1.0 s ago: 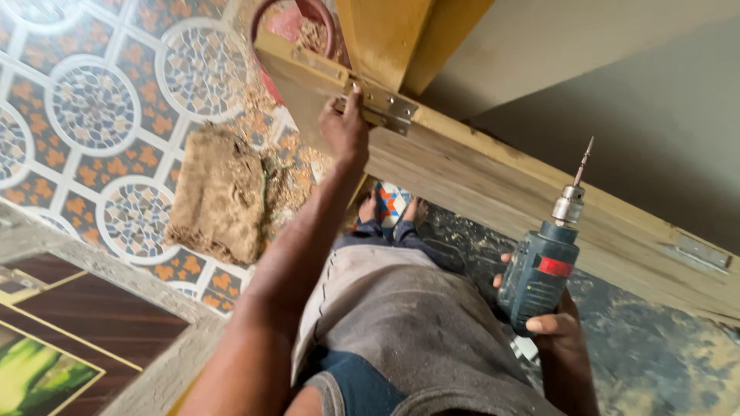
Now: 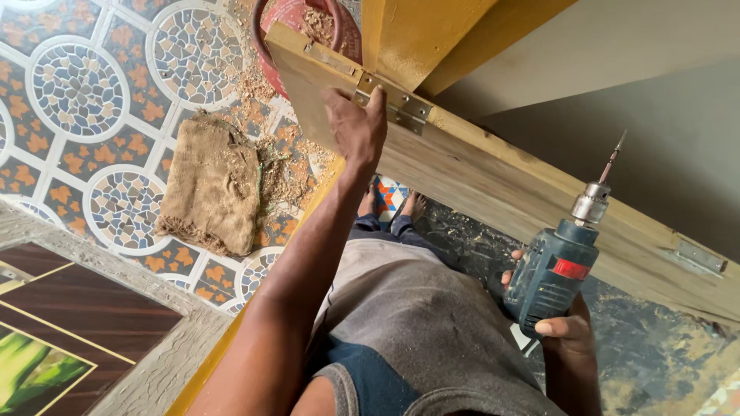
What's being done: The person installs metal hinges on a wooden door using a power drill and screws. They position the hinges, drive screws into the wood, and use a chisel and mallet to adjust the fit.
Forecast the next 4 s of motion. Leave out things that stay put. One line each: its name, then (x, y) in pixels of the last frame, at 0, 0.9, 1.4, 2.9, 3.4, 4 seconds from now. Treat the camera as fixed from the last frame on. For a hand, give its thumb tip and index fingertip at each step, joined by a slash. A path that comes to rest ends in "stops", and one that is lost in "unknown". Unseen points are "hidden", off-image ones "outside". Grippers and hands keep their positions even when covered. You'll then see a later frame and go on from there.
dark teal power drill with red label: (555, 268) (563, 285) (572, 296) (590, 260) (540, 258) (501, 232)
steel butt hinge: (393, 103) (401, 97) (411, 88) (373, 181) (372, 181) (382, 184)
left hand: (376, 89)/(352, 92) (395, 105)/(401, 83) (394, 92)/(399, 81) (373, 198)/(374, 185) (371, 198)/(373, 184) (380, 199)/(380, 184)
right hand: (545, 324)/(540, 242) (542, 333)/(551, 253) (550, 343)/(563, 261) (584, 292)/(537, 266) (572, 263)/(548, 242) (518, 223)/(511, 225)

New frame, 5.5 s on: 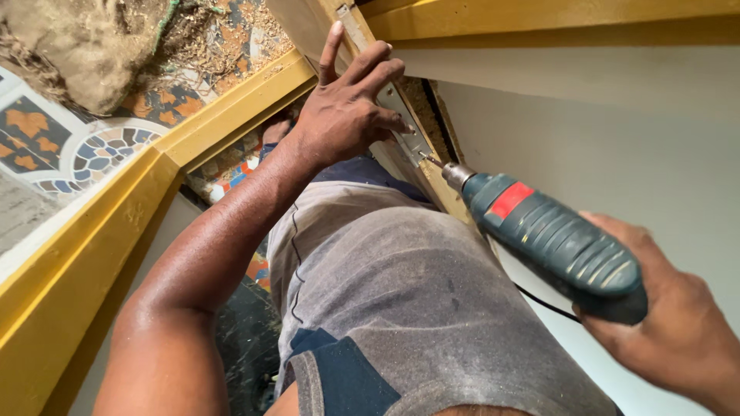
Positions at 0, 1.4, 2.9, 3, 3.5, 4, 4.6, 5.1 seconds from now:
dark teal power drill with red label: (541, 231) (641, 246) (429, 340) (431, 333) (402, 280) (371, 278) (383, 266) (379, 266)
steel butt hinge: (404, 129) (418, 114) (603, 100) (603, 100) hidden hidden hidden hidden
small white cardboard box: hidden hidden (367, 263) (367, 263) (367, 263) (367, 263) (355, 240) (364, 249)
left hand: (388, 141)/(405, 129) (401, 131)/(417, 112) (494, 99)/(539, 86) (475, 166)/(493, 154) (439, 245)/(424, 256) (391, 244)/(378, 252) stops
right hand: (574, 309)/(594, 221) (620, 318)/(633, 247) (417, 371)/(433, 356) (415, 365)/(434, 345) (400, 340)/(412, 317) (360, 262)/(358, 260) (346, 241)/(342, 239) (356, 244)/(353, 244)

